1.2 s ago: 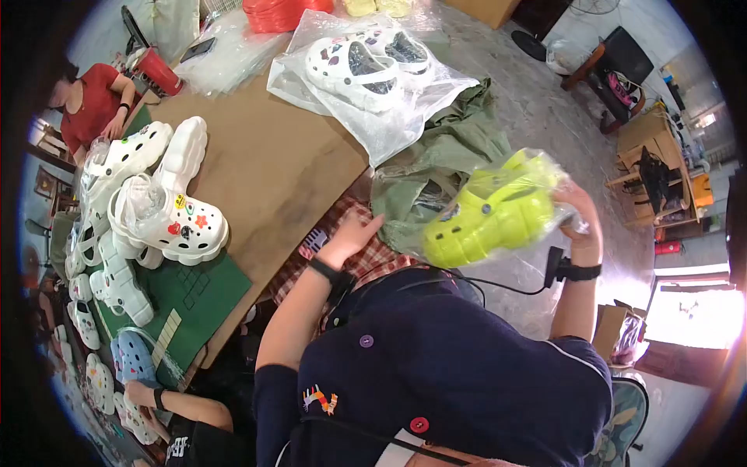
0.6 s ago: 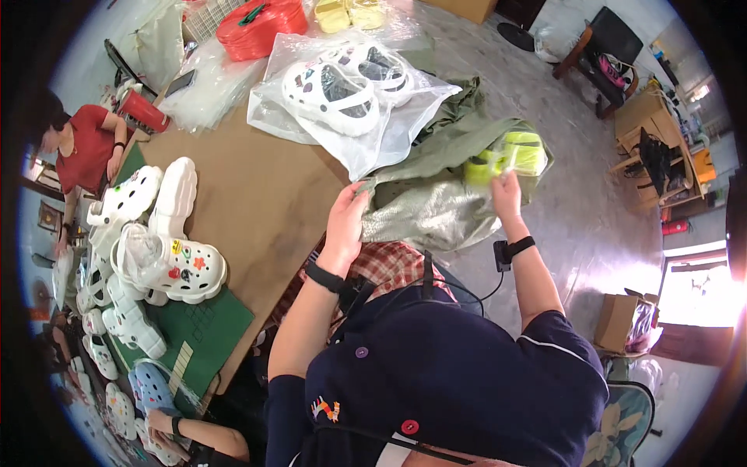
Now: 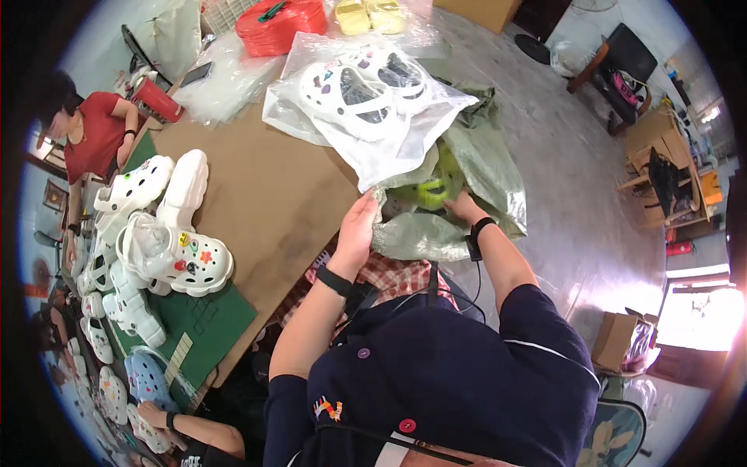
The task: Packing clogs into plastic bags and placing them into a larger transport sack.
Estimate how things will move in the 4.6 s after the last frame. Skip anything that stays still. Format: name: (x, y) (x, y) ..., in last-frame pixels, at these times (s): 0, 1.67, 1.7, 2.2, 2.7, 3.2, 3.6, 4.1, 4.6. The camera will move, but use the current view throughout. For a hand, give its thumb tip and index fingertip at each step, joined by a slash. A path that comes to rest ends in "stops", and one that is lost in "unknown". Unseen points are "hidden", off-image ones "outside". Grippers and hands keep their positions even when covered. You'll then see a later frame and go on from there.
green woven sack: (455, 187) hidden hidden (407, 225) stops
white clog with orange star charm: (177, 253) (177, 253) (178, 252) (192, 269) (257, 265) (251, 268) (269, 245) (258, 206) hidden
white clog with green and blue charms: (134, 187) (105, 226) (106, 225) (133, 221) (174, 264) (216, 281) (235, 262) (228, 238) (218, 236)
clear plastic bag with barcode label: (147, 242) (176, 233) (177, 233) (188, 268) (257, 241) (269, 275) (289, 254) (295, 209) (281, 174)
left hand: (372, 199)/(379, 188) (203, 262)/(182, 261) (204, 262)/(184, 260) (225, 275)/(200, 279) (306, 245)/(291, 227) (229, 313)/(213, 294) (264, 291)/(228, 281) (320, 239)/(257, 212) (300, 250)/(263, 230)
right hand: (443, 201)/(458, 185) (125, 204)/(119, 197) (127, 203)/(122, 198) (151, 207)/(154, 186) (205, 243)/(194, 239) (254, 243)/(237, 232) (302, 256)/(298, 225) (289, 179)/(288, 174) (358, 78)/(324, 72)

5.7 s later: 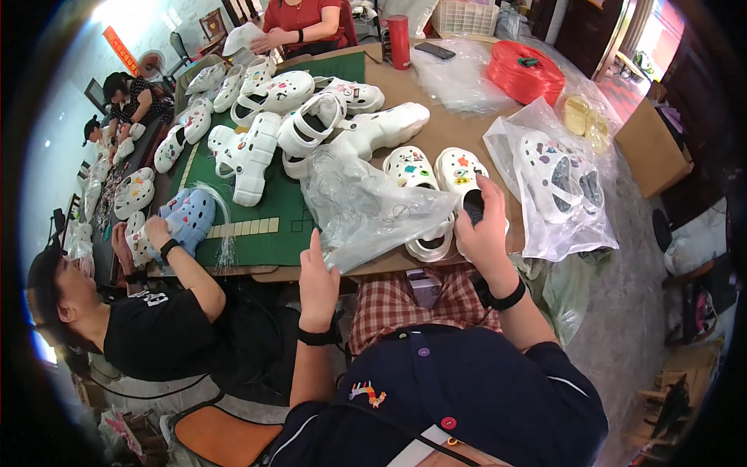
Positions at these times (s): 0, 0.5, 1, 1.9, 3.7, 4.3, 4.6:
white clog with orange star charm: (465, 189) (465, 189) (467, 195) (578, 217) (527, 227) (513, 205) (514, 202)
white clog with green and blue charms: (414, 193) (414, 193) (414, 202) (615, 233) (496, 259) (492, 260) (490, 257)
clear plastic bag with barcode label: (368, 208) (343, 236) (354, 249) (466, 211) (481, 154) (489, 151) (491, 151)
left hand: (334, 266)/(315, 230) (302, 282)/(281, 254) (363, 285)/(368, 269) (454, 187)/(457, 171) (451, 188)/(458, 184) (462, 187)/(461, 175) (468, 195)/(468, 190)
right hand: (462, 209)/(475, 181) (412, 249)/(412, 234) (430, 210)/(456, 199) (557, 241)/(543, 214) (521, 271)/(512, 259) (520, 263)/(510, 254) (520, 257)/(510, 249)

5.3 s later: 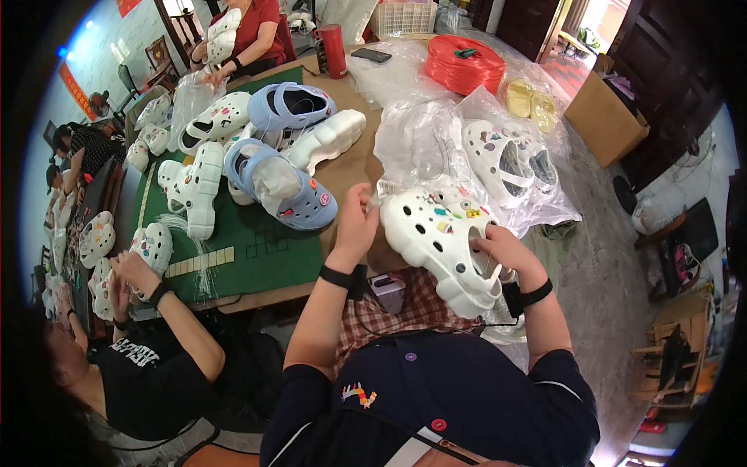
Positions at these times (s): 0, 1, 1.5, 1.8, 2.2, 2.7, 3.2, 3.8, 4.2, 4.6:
white clog with orange star charm: (465, 208) (460, 220) (474, 215) (459, 211) (452, 190) (452, 192) (431, 165) (431, 170) (437, 171) (429, 174)
white clog with green and blue charms: (438, 248) (427, 265) (428, 234) (411, 240) (402, 208) (401, 204) (383, 188) (388, 197) (391, 186) (379, 187)
clear plastic bag with barcode label: (420, 149) (411, 160) (419, 168) (398, 175) (411, 169) (418, 174) (415, 177) (412, 185) (415, 189) (408, 199)
left hand: (374, 202)/(369, 191) (362, 210)/(352, 198) (410, 259)/(410, 254) (400, 244)/(401, 236) (392, 256)/(387, 234) (459, 267)/(477, 242) (437, 220)/(434, 185) (371, 241)/(362, 227) (379, 261)/(380, 252) (378, 288)/(375, 279)
right hand: (473, 243)/(474, 242) (458, 257)/(468, 257) (459, 237)/(469, 241) (445, 239)/(455, 241) (425, 214)/(436, 215) (474, 210)/(472, 202) (469, 248)/(471, 246) (405, 274)/(406, 245) (411, 251)/(421, 238) (404, 263)/(411, 247)

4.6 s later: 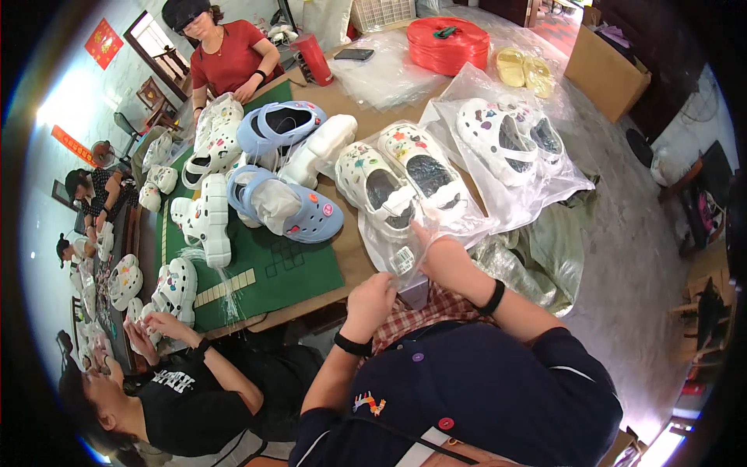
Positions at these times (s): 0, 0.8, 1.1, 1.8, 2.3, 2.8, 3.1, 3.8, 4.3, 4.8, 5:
green woven sack: (543, 255) (543, 255) (543, 255) (543, 255) (543, 255) (550, 228) (560, 232) (563, 240) (550, 256) (556, 247) (556, 247)
white clog with orange star charm: (423, 167) (420, 171) (431, 205) (432, 211) (620, 234) (564, 288) (544, 262) (516, 241) stops
white clog with green and blue charms: (376, 189) (371, 192) (378, 220) (379, 231) (584, 242) (543, 298) (518, 262) (524, 267) stops
clear plastic bag with barcode label: (406, 196) (397, 192) (404, 221) (414, 219) (594, 247) (548, 302) (530, 276) (533, 252) stops
left hand: (395, 288)/(391, 279) (402, 237)/(375, 221) (394, 278)/(367, 248) (398, 296)/(389, 273) (522, 332)/(539, 300) (478, 283)/(479, 278) (470, 282)/(466, 266) (497, 272)/(498, 273) (486, 291)/(497, 272) (383, 250)/(382, 247) (330, 262)/(329, 260)
right hand: (418, 259)/(422, 241) (430, 219)/(463, 184) (452, 259)/(469, 229) (451, 278)/(462, 243) (579, 300)/(566, 268) (569, 317)/(554, 310) (564, 284)/(550, 288) (506, 233)/(512, 215) (570, 243)/(569, 256) (426, 228)/(424, 221) (334, 215)/(329, 191)

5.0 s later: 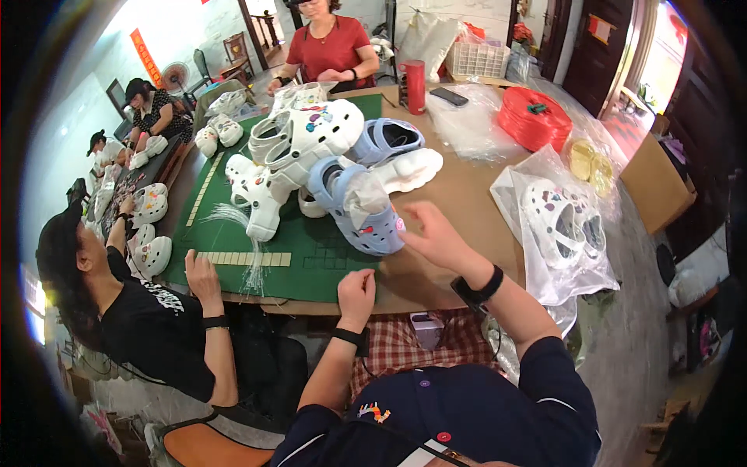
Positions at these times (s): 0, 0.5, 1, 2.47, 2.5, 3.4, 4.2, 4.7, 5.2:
blue clog with pink round charm: (356, 207) (356, 207) (377, 194) (472, 258) (473, 259) (500, 240) (512, 218) (510, 232) (510, 232)
blue clog with red charms: (386, 140) (391, 139) (399, 125) (372, 243) (375, 247) (444, 259) (465, 234) stops
clear plastic bag: (365, 196) (365, 196) (397, 182) (461, 254) (462, 255) (495, 243) (509, 223) (552, 175) (488, 224)
left hand: (372, 275)/(371, 273) (361, 252)/(322, 234) (380, 208)/(344, 190) (365, 283)/(344, 249) (363, 285)/(344, 250) (422, 282)/(418, 255) (496, 287)/(506, 273) (494, 301)/(508, 272) (396, 199)/(419, 192)
right hand: (403, 235)/(404, 212) (375, 164)/(387, 138) (397, 133)/(411, 133) (426, 295)/(407, 284) (426, 297)/(406, 286) (498, 238)/(501, 227) (504, 237)/(513, 228) (591, 204)/(589, 189) (519, 234)/(517, 223)

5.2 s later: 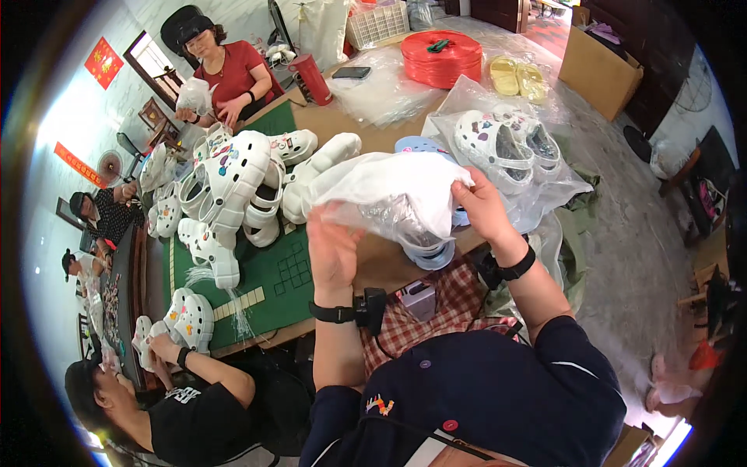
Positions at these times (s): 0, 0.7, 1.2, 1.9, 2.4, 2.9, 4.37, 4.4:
blue clog with pink round charm: (426, 204) (426, 204) (426, 204) (426, 204) (426, 204) (435, 170) (472, 240) (474, 240)
blue clog with red charms: (393, 210) (385, 219) (385, 219) (385, 219) (385, 219) (405, 213) (488, 290) (489, 290)
clear plastic bag: (391, 196) (304, 259) (355, 267) (339, 264) (333, 256) (341, 248) (371, 214) (370, 215)
left hand: (310, 206)/(333, 187) (403, 262)/(404, 242) (317, 285)/(269, 277) (321, 236)/(298, 213) (331, 287)/(303, 274) (381, 316)/(367, 285) (401, 255)/(398, 250) (402, 260)/(397, 253)
right hand: (452, 182)/(447, 170) (394, 251)/(386, 211) (443, 241)/(432, 242) (383, 278)/(371, 251) (373, 282)/(368, 248) (421, 196)/(440, 174) (506, 258)/(498, 250) (509, 258)/(499, 251)

